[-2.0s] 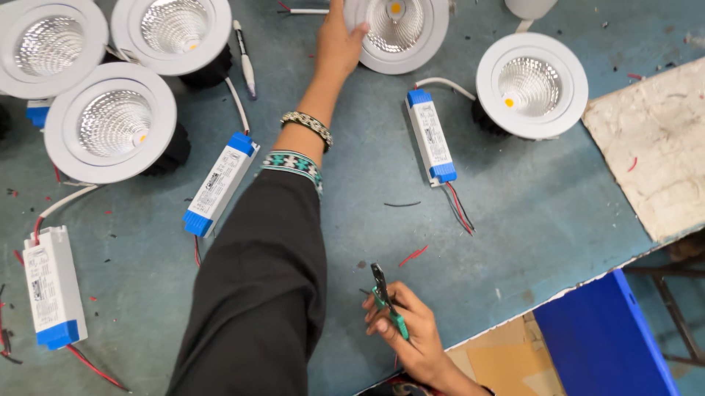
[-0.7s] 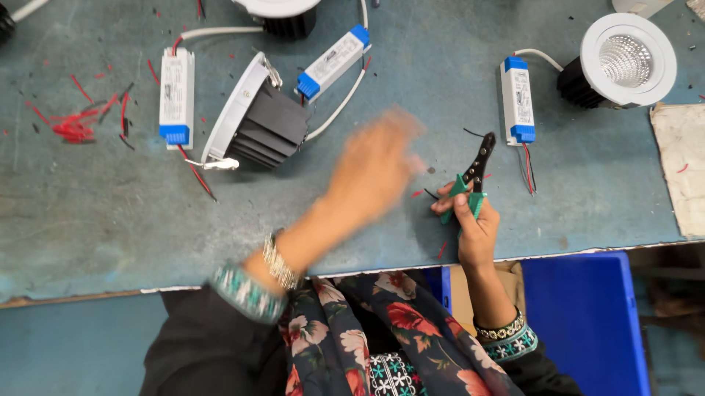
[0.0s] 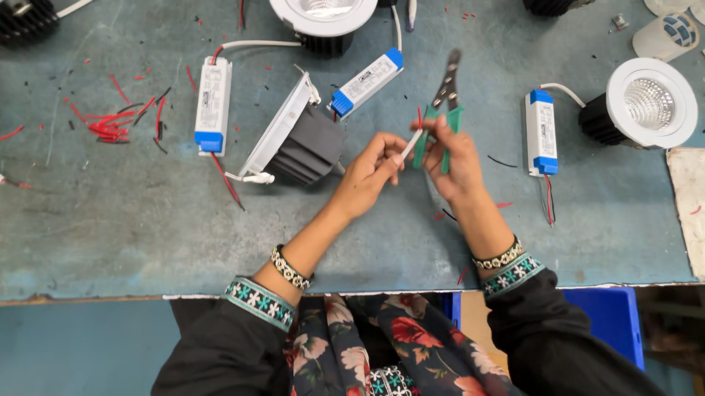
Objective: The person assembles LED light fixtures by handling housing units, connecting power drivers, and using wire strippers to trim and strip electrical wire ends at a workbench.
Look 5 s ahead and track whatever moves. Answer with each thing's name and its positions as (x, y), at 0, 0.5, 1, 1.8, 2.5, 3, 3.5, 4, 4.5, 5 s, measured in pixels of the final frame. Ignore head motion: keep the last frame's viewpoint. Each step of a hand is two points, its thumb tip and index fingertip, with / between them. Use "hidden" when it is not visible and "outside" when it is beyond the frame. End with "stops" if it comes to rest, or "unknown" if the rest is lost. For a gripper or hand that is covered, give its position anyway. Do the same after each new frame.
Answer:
green-handled wire stripper: (444, 108) (452, 106) (449, 128) (429, 138) (434, 139) (435, 141) (426, 154) (436, 130) (458, 108) (439, 139)
left hand: (400, 159)/(405, 151) (425, 156)/(415, 139) (393, 138)/(396, 133) (394, 134)/(395, 128) (395, 135)/(397, 130) (392, 133)/(394, 129) (398, 135)/(404, 149) (394, 132)/(411, 142) (408, 137)/(412, 136) (409, 141)/(407, 140)
right hand: (447, 118)/(422, 123) (424, 145)/(427, 141) (435, 143)/(433, 143) (436, 160)/(423, 132) (434, 159)/(443, 142) (431, 162)/(451, 147) (430, 170)/(421, 178) (460, 150)/(433, 169) (441, 135)/(431, 128) (447, 151)/(429, 139)

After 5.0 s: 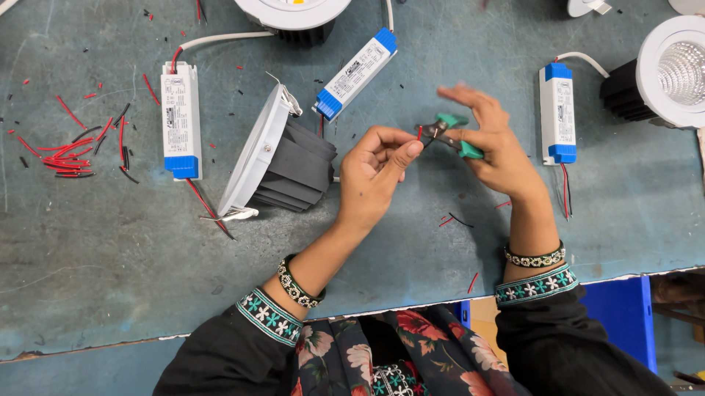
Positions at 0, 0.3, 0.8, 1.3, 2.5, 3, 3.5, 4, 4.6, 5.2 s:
green-handled wire stripper: (449, 135) (449, 131) (452, 131) (448, 136) (457, 138) (470, 116) (540, 73) (528, 79) (485, 85) (456, 95)
white LED downlight with black heat sink and cable: (277, 157) (276, 154) (279, 154) (279, 155) (281, 154) (272, 155) (220, 191) (245, 168) (253, 170) (258, 156)
left hand: (416, 148)/(413, 143) (416, 149)/(415, 142) (414, 144)/(417, 139) (413, 145)/(417, 141) (414, 142)/(420, 150) (410, 145)/(422, 146) (407, 250)/(401, 201) (273, 207)/(204, 163) (242, 207)/(190, 179) (188, 200)/(180, 181)
right hand: (459, 149)/(438, 137) (464, 144)/(438, 133) (451, 150)/(430, 124) (450, 157)/(427, 129) (447, 162)/(468, 147) (493, 143)/(458, 164) (565, 79)/(525, 106) (547, 77)/(515, 98) (474, 99)/(485, 106) (449, 116)/(461, 102)

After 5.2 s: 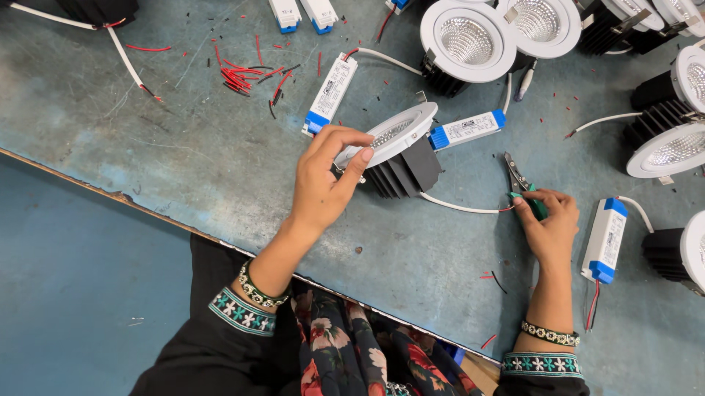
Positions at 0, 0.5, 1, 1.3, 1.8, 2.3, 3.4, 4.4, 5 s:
white LED driver with blue ends: (319, 13) (319, 13) (319, 13) (319, 13) (319, 13) (319, 13) outside outside outside
white LED driver with blue ends: (284, 13) (284, 13) (284, 13) (284, 13) (284, 13) (284, 13) outside outside outside
left hand: (367, 149)/(365, 137) (366, 143)/(368, 133) (340, 88)/(333, 50) (316, 50)/(321, 0) (293, 54)/(276, 12) (290, 56)/(283, 19) (333, 35)/outside outside outside

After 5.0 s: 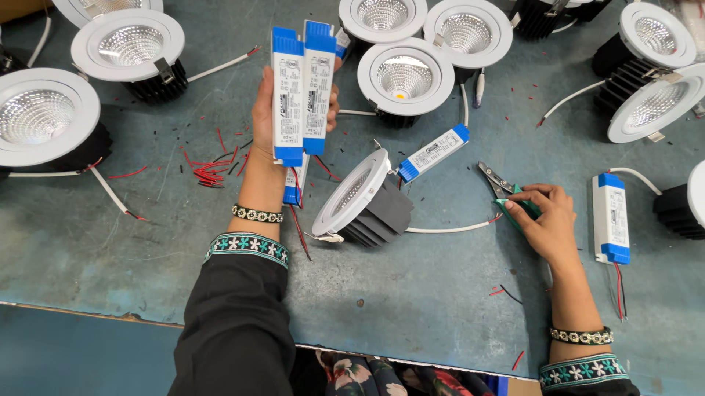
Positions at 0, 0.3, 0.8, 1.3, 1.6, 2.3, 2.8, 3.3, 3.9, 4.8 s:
green-handled wire stripper: (508, 194) (509, 192) (513, 193) (510, 193) (508, 195) (511, 188) (514, 190) (505, 184) (486, 183) (489, 179)
white LED downlight with black heat sink and cable: (363, 202) (363, 202) (363, 202) (363, 202) (363, 202) (363, 202) (363, 202) (363, 202) (363, 202) (348, 267)
white LED driver with blue ends: (287, 97) (283, 92) (261, 91) (247, 111) (275, 107) (277, 105) (281, 103) (277, 110) stops
white LED driver with blue ends: (317, 88) (313, 83) (279, 73) (262, 82) (287, 91) (318, 89) stops
left hand: (259, 65)/(335, 60) (254, 61)/(331, 61) (230, 70)/(270, 50) (250, 87)/(258, 80) (290, 92)/(293, 88) (270, 91)/(240, 78) (290, 107)/(260, 84) (300, 69)/(290, 63) (298, 237)/(294, 232) (319, 235)/(315, 222)
right hand: (508, 206)/(512, 198) (509, 207)/(513, 198) (511, 209)/(515, 199) (511, 207)/(515, 198) (509, 208)/(513, 200) (509, 204)/(513, 195) (511, 206)/(516, 196) (509, 201)/(514, 192) (494, 202)/(503, 195) (495, 197)/(505, 187)

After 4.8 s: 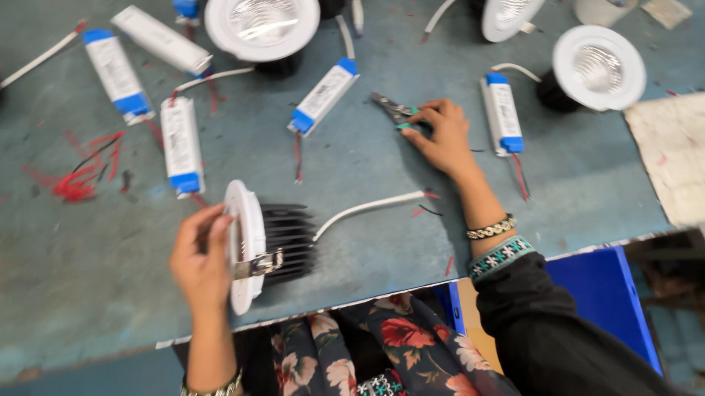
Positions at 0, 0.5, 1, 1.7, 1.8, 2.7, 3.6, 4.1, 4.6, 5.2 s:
green-handled wire stripper: (401, 116) (395, 123) (416, 119) (415, 113) stops
white LED downlight with black heat sink and cable: (268, 244) (279, 225) (246, 202) (277, 215) (276, 217) (269, 228) (275, 220) stops
left hand: (225, 219)/(217, 206) (262, 255)/(239, 239) (202, 214)/(208, 209) (233, 211)/(221, 203) (234, 212)/(218, 201) (393, 226)/(388, 209) (424, 231)/(419, 221) (414, 213)/(407, 208) (418, 221)/(409, 213) (413, 239)/(403, 231)
right hand: (406, 133)/(413, 120) (409, 134)/(417, 118) (416, 132)/(420, 118) (432, 148)/(418, 154) (433, 150)/(421, 152) (390, 222)/(378, 227) (438, 227)/(443, 223) (461, 205)/(467, 194) (426, 213)/(436, 212) (422, 255)/(427, 238)

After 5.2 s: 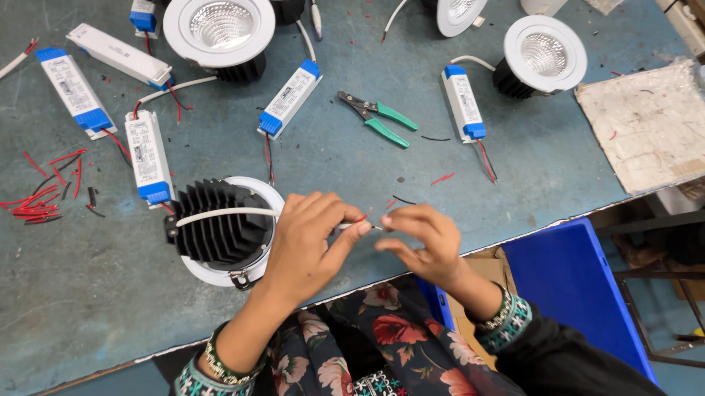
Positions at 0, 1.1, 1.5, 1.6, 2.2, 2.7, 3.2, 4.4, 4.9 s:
white LED downlight with black heat sink and cable: (227, 229) (232, 231) (211, 229) (211, 229) (213, 230) (207, 233) (201, 231) (220, 223) (210, 230)
left hand: (368, 231)/(358, 225) (356, 240)/(364, 229) (349, 199)/(342, 200) (350, 200)/(344, 201) (351, 215)/(353, 209) (354, 216)/(345, 213) (347, 206)/(342, 202) (353, 210)/(353, 208) (351, 199)/(346, 194)
right hand: (382, 247)/(384, 230) (381, 242)/(379, 254) (371, 199)/(386, 182) (365, 194)/(379, 182) (369, 236)/(366, 241) (357, 217)/(371, 207) (368, 234)/(364, 242) (381, 201)/(374, 206) (391, 216)/(395, 213)

